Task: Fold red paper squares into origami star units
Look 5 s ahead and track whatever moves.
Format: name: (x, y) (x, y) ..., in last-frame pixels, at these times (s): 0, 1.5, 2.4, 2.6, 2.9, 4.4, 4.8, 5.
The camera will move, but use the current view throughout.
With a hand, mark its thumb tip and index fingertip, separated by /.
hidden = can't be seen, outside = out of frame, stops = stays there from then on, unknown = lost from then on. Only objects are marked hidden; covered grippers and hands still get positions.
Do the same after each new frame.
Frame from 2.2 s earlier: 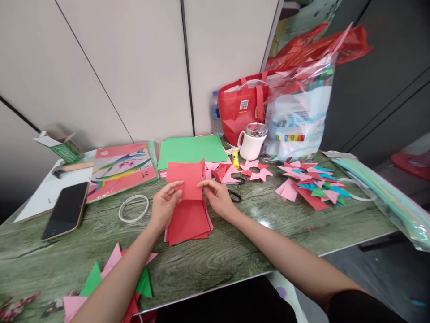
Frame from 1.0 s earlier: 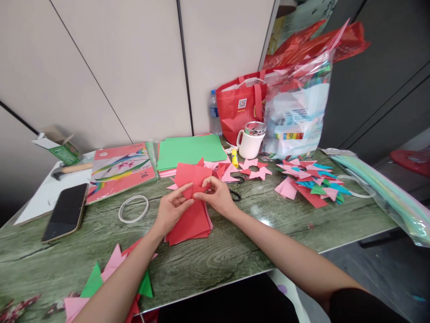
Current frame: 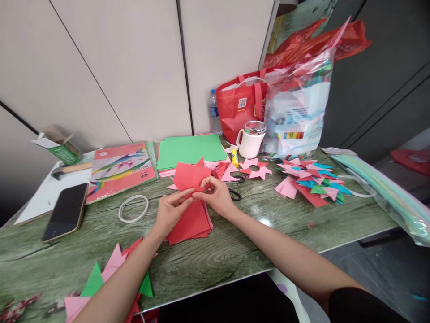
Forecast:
red paper square: (191, 178) (190, 177) (190, 177) (188, 177) (188, 178) (190, 188) (192, 185) (194, 182)
left hand: (195, 200)/(195, 190) (193, 199)/(192, 188) (193, 200)/(192, 188) (191, 198)/(190, 187) (188, 197)/(188, 185) (184, 191)/(180, 176) (188, 194)/(186, 181) (193, 198)/(190, 180)
right hand: (195, 192)/(202, 189) (197, 191)/(208, 174) (196, 193)/(199, 177) (200, 188)/(202, 177) (207, 175)/(208, 171) (195, 203)/(190, 197) (193, 196)/(198, 195) (194, 194)/(201, 191)

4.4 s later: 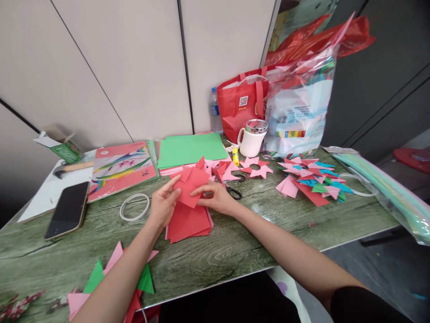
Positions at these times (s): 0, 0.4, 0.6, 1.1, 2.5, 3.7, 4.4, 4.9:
red paper square: (191, 187) (193, 184) (195, 181) (195, 181) (193, 182) (198, 186) (199, 191) (198, 192)
left hand: (184, 190)/(181, 175) (189, 193)/(187, 179) (193, 196)/(190, 178) (196, 198)/(191, 179) (193, 196)/(189, 181) (191, 194)/(187, 177) (192, 194)/(189, 186) (191, 193)/(188, 186)
right hand: (195, 202)/(191, 196) (194, 195)/(198, 193) (195, 192)/(202, 189) (196, 192)/(201, 188) (197, 197)/(201, 182) (207, 183)/(203, 179) (200, 187)/(206, 186) (205, 188)/(200, 191)

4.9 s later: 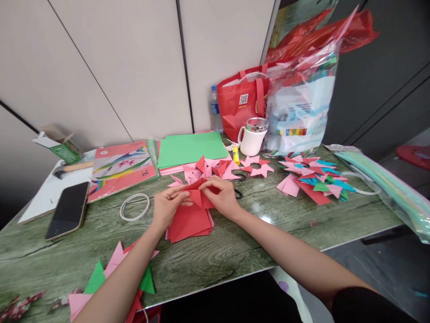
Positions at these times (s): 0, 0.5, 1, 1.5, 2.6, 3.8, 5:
left hand: (191, 193)/(188, 186) (192, 194)/(187, 190) (190, 193)/(188, 189) (191, 194)/(186, 191) (190, 194)/(186, 186) (193, 194)/(191, 205) (191, 195)/(191, 181)
right hand: (205, 187)/(200, 191) (200, 190)/(198, 187) (198, 195)/(195, 186) (198, 196)/(195, 186) (198, 195)/(197, 185) (197, 193)/(196, 185) (203, 186)/(198, 179)

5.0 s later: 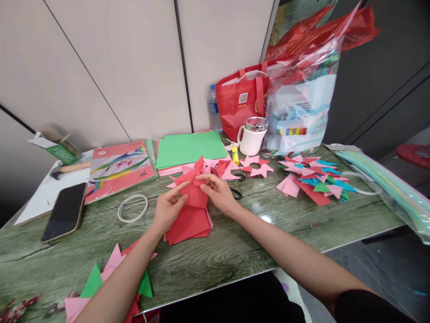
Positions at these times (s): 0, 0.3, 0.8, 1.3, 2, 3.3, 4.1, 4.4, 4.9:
right hand: (202, 187)/(197, 180) (202, 194)/(193, 187) (195, 205)/(195, 196) (193, 200)/(196, 198) (194, 193)/(200, 191) (193, 194)/(197, 192) (197, 196)/(196, 190) (201, 194)/(196, 188) (200, 189)/(194, 186)

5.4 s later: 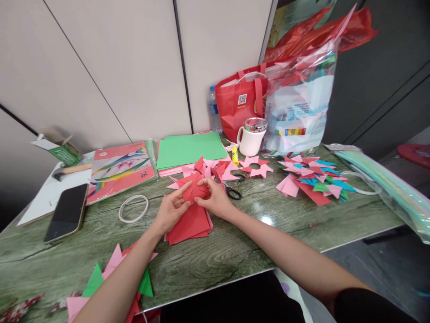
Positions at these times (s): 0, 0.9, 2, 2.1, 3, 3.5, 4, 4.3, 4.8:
left hand: (196, 203)/(193, 182) (186, 191)/(184, 182) (183, 189)/(186, 192) (184, 190)/(187, 193) (190, 196)/(193, 185) (190, 197)/(189, 186) (190, 198)/(189, 189) (188, 197)/(189, 193) (190, 195)/(168, 173)
right hand: (197, 198)/(198, 187) (202, 190)/(196, 183) (195, 195)/(197, 183) (195, 196)/(199, 182) (205, 188)/(202, 185) (194, 198)/(194, 190) (193, 199)/(194, 192) (194, 197)/(195, 194) (193, 195)/(205, 181)

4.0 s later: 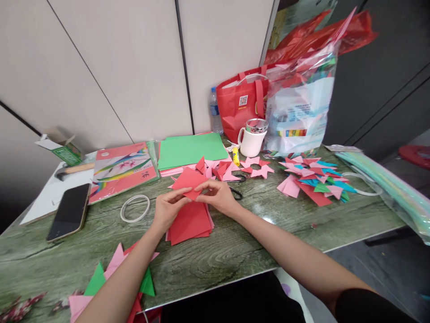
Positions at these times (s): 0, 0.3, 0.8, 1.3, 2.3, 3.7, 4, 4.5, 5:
red paper square: (190, 182) (190, 181) (190, 183) (192, 186) (192, 187) (196, 193) (194, 190) (192, 191) (188, 190)
left hand: (192, 198)/(191, 189) (190, 197)/(190, 193) (192, 195)/(170, 173) (191, 195)/(183, 177) (193, 196)/(192, 194) (197, 201)/(194, 202) (195, 197)/(189, 188) (192, 196)/(190, 193) (181, 196)/(185, 188)
right hand: (195, 199)/(195, 192) (196, 197)/(197, 194) (195, 195)/(206, 182) (195, 196)/(201, 186) (194, 197)/(198, 190) (194, 207)/(194, 195) (194, 201)/(195, 189) (195, 197)/(196, 189) (199, 194)/(193, 179)

